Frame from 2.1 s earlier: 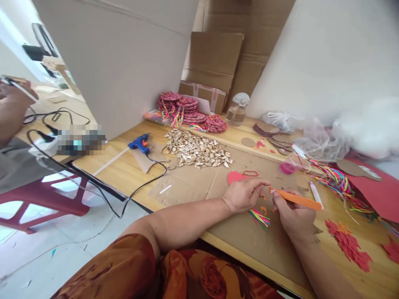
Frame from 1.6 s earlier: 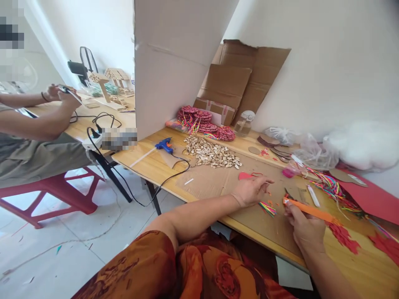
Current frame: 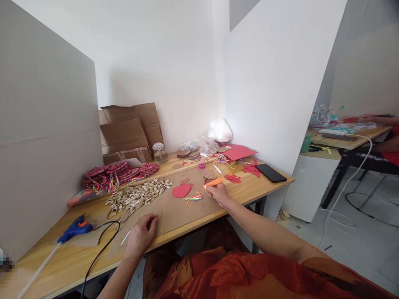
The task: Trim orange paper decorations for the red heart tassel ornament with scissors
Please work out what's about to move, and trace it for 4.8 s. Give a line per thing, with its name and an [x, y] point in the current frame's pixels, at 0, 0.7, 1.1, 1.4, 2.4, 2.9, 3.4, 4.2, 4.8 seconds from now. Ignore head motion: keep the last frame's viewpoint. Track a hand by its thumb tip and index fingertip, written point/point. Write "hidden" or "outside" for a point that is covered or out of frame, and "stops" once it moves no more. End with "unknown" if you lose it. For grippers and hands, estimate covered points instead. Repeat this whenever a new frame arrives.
orange paper strip: [214, 182] [215, 181] [216, 181] [215, 181] [215, 181] [215, 181] [205, 184] [191, 187] [193, 194]
right hand: [205, 185]/[205, 184] [206, 185]/[205, 184] [206, 185]/[205, 184] [206, 185]/[205, 184] [207, 184]/[206, 185] [206, 185]/[205, 186] [195, 193]/[196, 194] [181, 198]/[182, 197] [189, 199]/[189, 198]

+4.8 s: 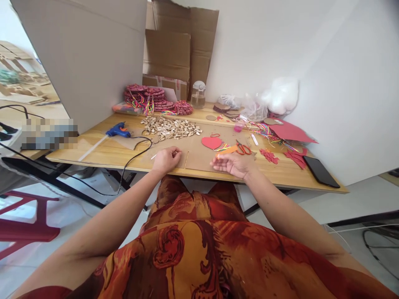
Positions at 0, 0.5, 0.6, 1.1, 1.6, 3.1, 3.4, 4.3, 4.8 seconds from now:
orange paper strip: [228, 151] [243, 148] [244, 146] [249, 151] stops
left hand: [180, 154]/[180, 155] [180, 154]/[180, 155] [180, 154]/[179, 155] [199, 163]/[198, 157] [205, 153]/[206, 153] [208, 158]/[219, 155] [204, 152]/[205, 147] [223, 147]/[220, 148] [221, 146]/[221, 141]
right hand: [221, 153]/[221, 152] [229, 154]/[230, 153] [229, 152]/[229, 152] [236, 152]/[236, 153] stops

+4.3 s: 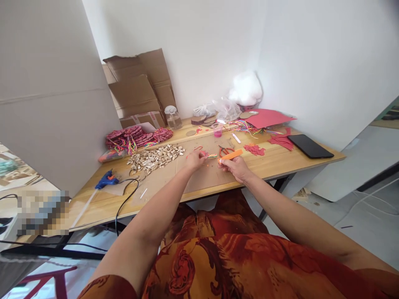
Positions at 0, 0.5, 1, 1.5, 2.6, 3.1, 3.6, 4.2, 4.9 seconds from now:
orange paper strip: [231, 155] [231, 154] [232, 155] [232, 155] [233, 154] [235, 153] [218, 143] [205, 141] [206, 144]
left hand: [207, 158]/[204, 160] [204, 158]/[203, 152] [190, 153]/[190, 154] [175, 163]/[175, 161] [179, 168]/[182, 167] [175, 164]/[177, 164] [194, 150]/[198, 153] [193, 146]/[197, 150] [196, 150]/[198, 153]
right hand: [220, 159]/[220, 161] [219, 160]/[220, 161] [220, 159]/[220, 161] [220, 159]/[220, 162] [221, 160]/[221, 162] [224, 155]/[224, 158] [210, 147]/[210, 150] [197, 147]/[197, 150] [199, 151]/[200, 154]

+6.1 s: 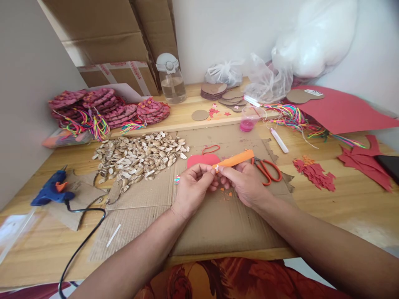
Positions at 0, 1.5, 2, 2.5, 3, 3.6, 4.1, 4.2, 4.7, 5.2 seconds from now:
left hand: [217, 170]/[216, 174] [215, 170]/[216, 173] [216, 170]/[217, 173] [216, 169]/[216, 174] [216, 169]/[215, 173] [217, 170]/[216, 174] [214, 167]/[216, 173] [213, 165]/[216, 174] [210, 164]/[216, 171] [217, 171]/[216, 171]

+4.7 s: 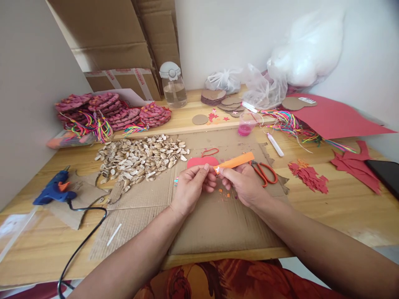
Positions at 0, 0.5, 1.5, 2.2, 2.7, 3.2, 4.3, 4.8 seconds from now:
left hand: [209, 166]/[215, 172] [215, 172]/[214, 172] stops

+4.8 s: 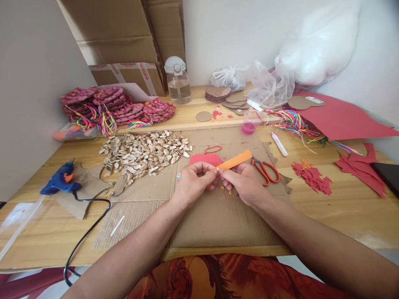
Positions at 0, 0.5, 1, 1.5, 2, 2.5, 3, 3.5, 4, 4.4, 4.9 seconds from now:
orange paper strip: [234, 160] [223, 148] [219, 143] [216, 135] [215, 143] [214, 145] [214, 147] stops
red-handled scissors: [266, 170] [265, 171] [264, 172] [247, 182] [216, 184] stops
left hand: [220, 170]/[217, 175] [209, 160]/[206, 164] [206, 157]/[204, 163] [202, 151]/[199, 156] [202, 155]/[200, 160] [204, 156]/[201, 161] stops
right hand: [219, 172]/[221, 177] [233, 164]/[238, 169] [266, 175]/[273, 175] [248, 180]/[247, 181] [212, 195]/[220, 194] [212, 187]/[223, 195] stops

